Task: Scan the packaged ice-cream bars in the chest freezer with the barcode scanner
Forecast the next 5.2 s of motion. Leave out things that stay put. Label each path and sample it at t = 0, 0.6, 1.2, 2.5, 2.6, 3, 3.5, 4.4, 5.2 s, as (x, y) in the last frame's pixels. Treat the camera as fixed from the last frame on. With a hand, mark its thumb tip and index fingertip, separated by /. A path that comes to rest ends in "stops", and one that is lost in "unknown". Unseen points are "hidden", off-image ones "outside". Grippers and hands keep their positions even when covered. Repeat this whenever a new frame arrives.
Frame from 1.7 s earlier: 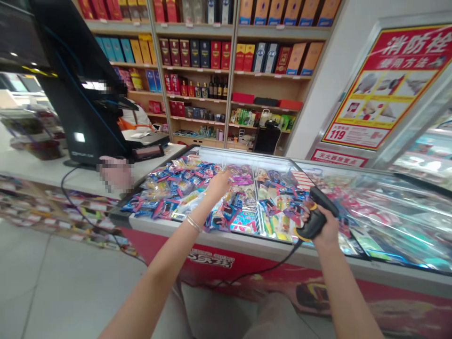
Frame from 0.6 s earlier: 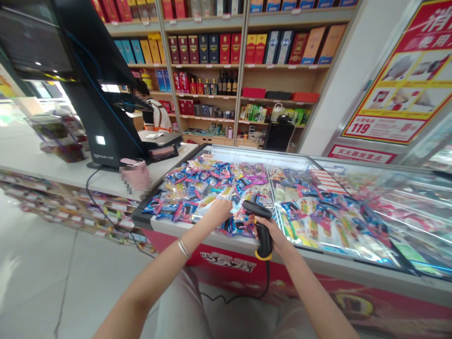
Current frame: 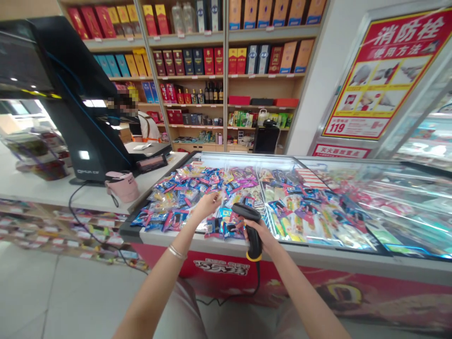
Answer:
black and yellow barcode scanner: (251, 229) (247, 201) (247, 199) (245, 201) (246, 199) (295, 193) (346, 220) (344, 219) (258, 204)
yellow ice-cream bar in clear wrapper: (218, 196) (220, 172) (221, 173) (220, 174) (225, 173) (246, 166) (284, 196) (286, 202) hidden
left hand: (220, 201)/(220, 202) (221, 167)/(221, 162) (222, 171)/(222, 167) (222, 172)/(222, 167) unknown
right hand: (245, 220)/(239, 219) (246, 196)/(239, 196) (246, 196)/(238, 196) (245, 198)/(238, 198) (247, 195)/(240, 196) (299, 190)/(286, 186) (348, 211)/(333, 206) (340, 210)/(332, 208) (252, 194)/(249, 200)

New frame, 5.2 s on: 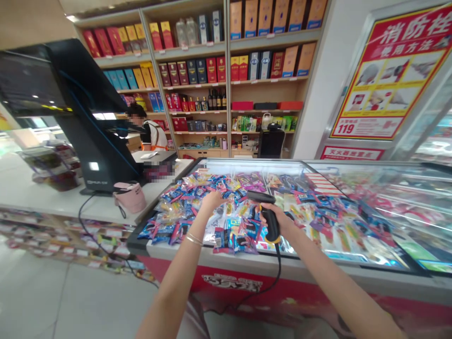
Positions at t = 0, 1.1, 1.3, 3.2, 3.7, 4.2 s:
black and yellow barcode scanner: (269, 215) (262, 215) (261, 213) (392, 236) (390, 236) hidden
yellow ice-cream bar in clear wrapper: (225, 196) (227, 197) (233, 196) (308, 205) (307, 208) (292, 209)
left hand: (228, 201)/(221, 202) (232, 194)/(230, 187) (234, 196)/(236, 189) (319, 208)/(315, 197) (318, 211)/(316, 205) (299, 196)/(297, 198)
right hand: (262, 204)/(259, 210) (257, 204)/(252, 212) (257, 202)/(253, 210) (392, 225)/(376, 224) (387, 226)/(374, 223) unknown

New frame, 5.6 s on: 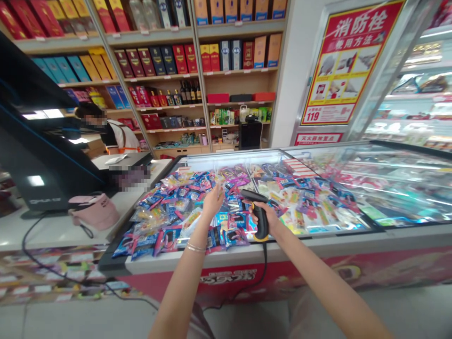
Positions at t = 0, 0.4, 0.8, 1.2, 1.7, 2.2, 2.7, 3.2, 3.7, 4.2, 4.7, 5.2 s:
black and yellow barcode scanner: (259, 214) (258, 214) (259, 215) (260, 214) (259, 214) (288, 205) (356, 209) (354, 207) (359, 209) (260, 197) (252, 200) (251, 202)
yellow ice-cream bar in clear wrapper: (220, 186) (224, 191) (224, 191) (223, 191) (220, 191) (228, 182) (275, 190) (284, 192) hidden hidden hidden hidden
left hand: (223, 192)/(223, 182) (226, 197)/(230, 185) (225, 196)/(228, 184) (226, 191)/(228, 184) (224, 191)/(226, 186) (233, 186)/(237, 184) (283, 193)/(277, 182) (290, 193)/(287, 187) (275, 181)/(271, 169) (217, 184)/(216, 179) (215, 187)/(215, 183) (212, 179)/(211, 173)
right hand: (254, 203)/(249, 205) (253, 204)/(247, 206) (254, 203)/(250, 207) (254, 204)/(245, 204) (255, 205)/(246, 204) (284, 195)/(275, 195) (353, 199)/(343, 197) (352, 198)/(341, 196) (352, 197)/(340, 197) (255, 187)/(251, 194) (247, 190)/(240, 195) (248, 194)/(238, 197)

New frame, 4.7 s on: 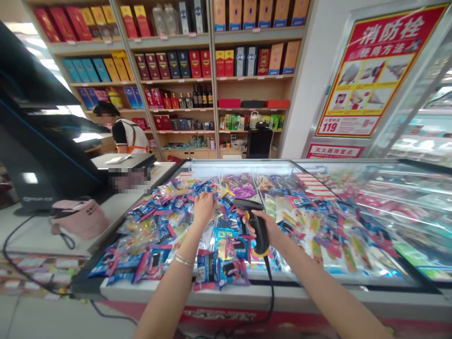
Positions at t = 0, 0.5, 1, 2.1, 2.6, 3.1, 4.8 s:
black and yellow barcode scanner: (257, 224) (255, 229) (254, 230) stops
left hand: (216, 200)/(216, 195) (211, 193)/(212, 185) (208, 192)/(214, 187) unknown
right hand: (252, 212)/(243, 217) (253, 217)/(240, 220) (253, 218)/(239, 218) (252, 217)/(238, 222) (250, 220)/(238, 221) (252, 223)/(236, 220) (249, 223)/(241, 222)

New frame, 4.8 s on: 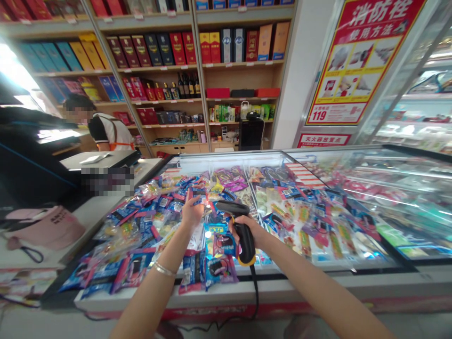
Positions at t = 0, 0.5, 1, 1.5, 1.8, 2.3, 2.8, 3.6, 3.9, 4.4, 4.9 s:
black and yellow barcode scanner: (242, 229) (243, 225) (342, 209) (385, 240) (377, 239) (378, 236) (281, 209) (231, 221) (231, 221) (230, 229) (230, 230)
blue and pink wrapped ice-cream bar: (198, 199) (195, 197) (238, 193) (293, 220) (291, 219) hidden hidden hidden hidden hidden hidden
yellow ice-cream bar in clear wrapper: hidden hidden hidden hidden hidden hidden (176, 205) (183, 206) (191, 194) (192, 192) (194, 191)
left hand: (201, 195)/(200, 190) (198, 195)/(197, 192) (247, 197)/(246, 183) (305, 235)/(305, 220) (302, 232)/(304, 220) (297, 226)/(302, 214) (181, 206)/(182, 196) (193, 213)/(187, 213) (196, 191)/(193, 182) (197, 193)/(191, 182) (198, 195)/(193, 182)
right hand: (236, 219)/(228, 219) (239, 215)/(229, 216) (343, 196)/(326, 191) (384, 229)/(376, 223) (374, 228)/(364, 222) (375, 226)/(364, 224) (280, 198)/(272, 199) (228, 209)/(218, 211) (225, 208)/(218, 215) (218, 217)/(213, 219) (218, 218)/(211, 220)

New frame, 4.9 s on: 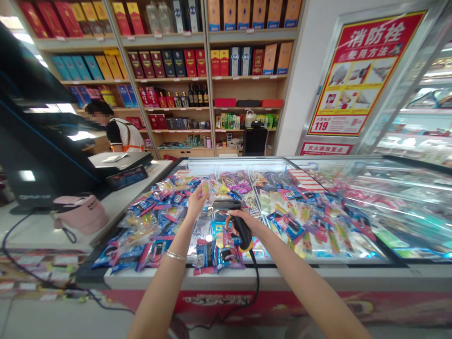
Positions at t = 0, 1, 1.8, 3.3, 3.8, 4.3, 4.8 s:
black and yellow barcode scanner: (239, 222) (363, 233) (368, 235) (238, 217) (238, 219) stops
yellow ice-cream bar in clear wrapper: (205, 189) (283, 206) (292, 217) hidden hidden hidden hidden
blue and pink wrapped ice-cream bar: hidden hidden hidden (189, 198) (196, 196) stops
left hand: (209, 193)/(204, 182) (289, 215)/(294, 201) (310, 230)/(303, 213) (198, 199)/(188, 200) (203, 198)/(196, 201) (202, 189)/(197, 190) (204, 191)/(202, 192)
right hand: (229, 211)/(222, 213) (360, 220)/(350, 213) (360, 222)/(353, 219) (232, 206)/(227, 213) (230, 209)/(227, 216) (227, 212)/(226, 219) (227, 211)/(228, 219)

